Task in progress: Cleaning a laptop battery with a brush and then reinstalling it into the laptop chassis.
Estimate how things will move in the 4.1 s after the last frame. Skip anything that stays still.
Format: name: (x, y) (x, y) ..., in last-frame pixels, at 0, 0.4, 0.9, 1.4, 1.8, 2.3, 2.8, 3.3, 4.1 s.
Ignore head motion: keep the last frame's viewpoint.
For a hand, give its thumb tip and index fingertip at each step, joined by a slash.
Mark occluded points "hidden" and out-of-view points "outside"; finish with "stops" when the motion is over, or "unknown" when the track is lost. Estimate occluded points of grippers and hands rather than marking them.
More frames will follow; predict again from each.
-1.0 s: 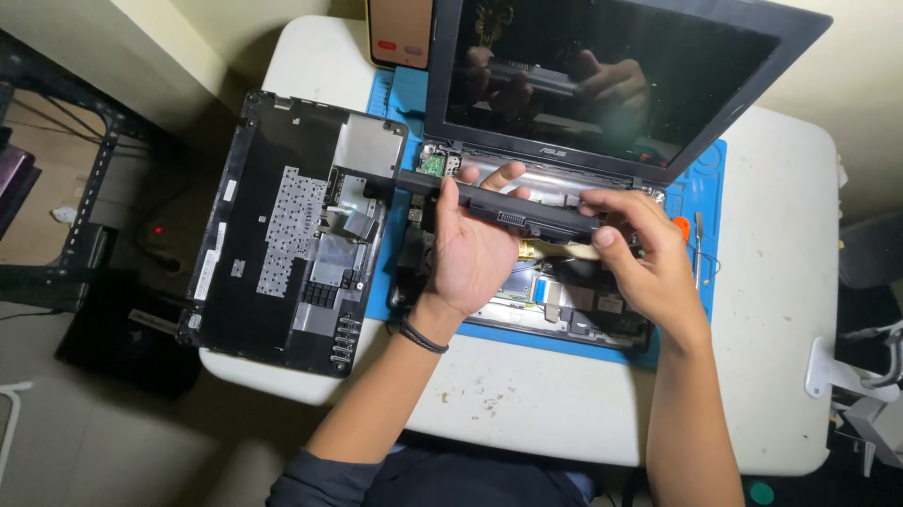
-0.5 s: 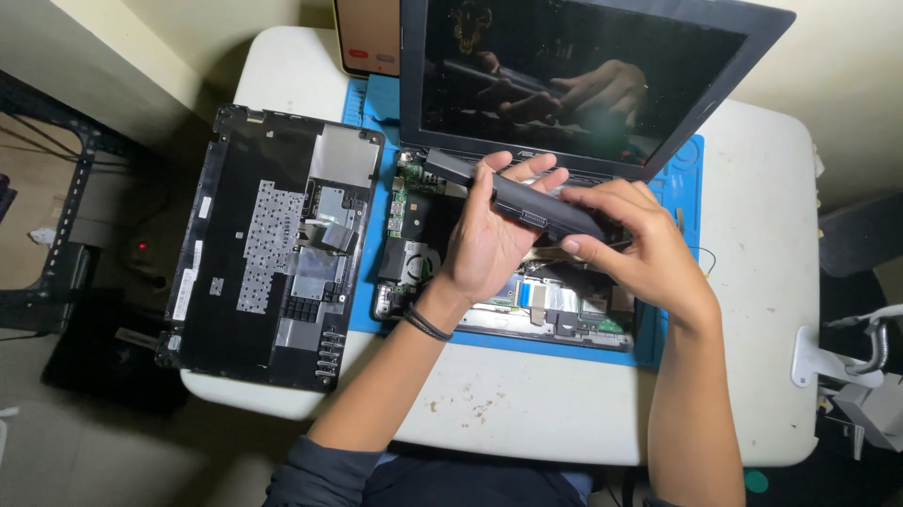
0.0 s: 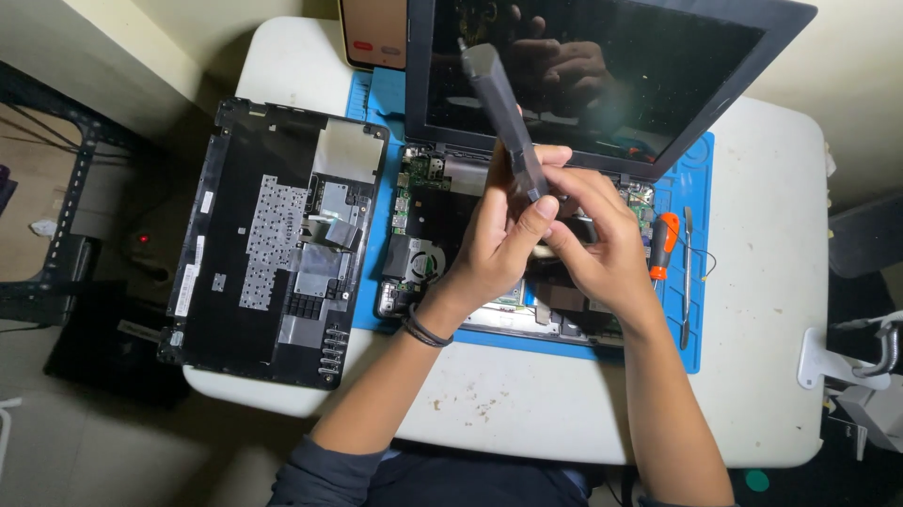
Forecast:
long black laptop battery: (514, 138) (605, 173) (553, 201) (543, 195) (539, 192) (533, 188) stops
left hand: (548, 202)/(538, 133) (548, 206)/(577, 146) (498, 192)/(567, 171) (512, 213)/(529, 168) (503, 205)/(511, 176) (479, 200)/(500, 181) (472, 207)/(503, 185) (476, 211)/(505, 196) (511, 233)/(515, 196)
right hand: (533, 220)/(540, 167) (642, 217)/(706, 210) (591, 193)/(581, 177) (581, 192)/(578, 172) (582, 194)/(581, 175) (567, 189)/(566, 172) (564, 192)/(565, 170) (585, 202)/(570, 192) (576, 212)/(555, 198)

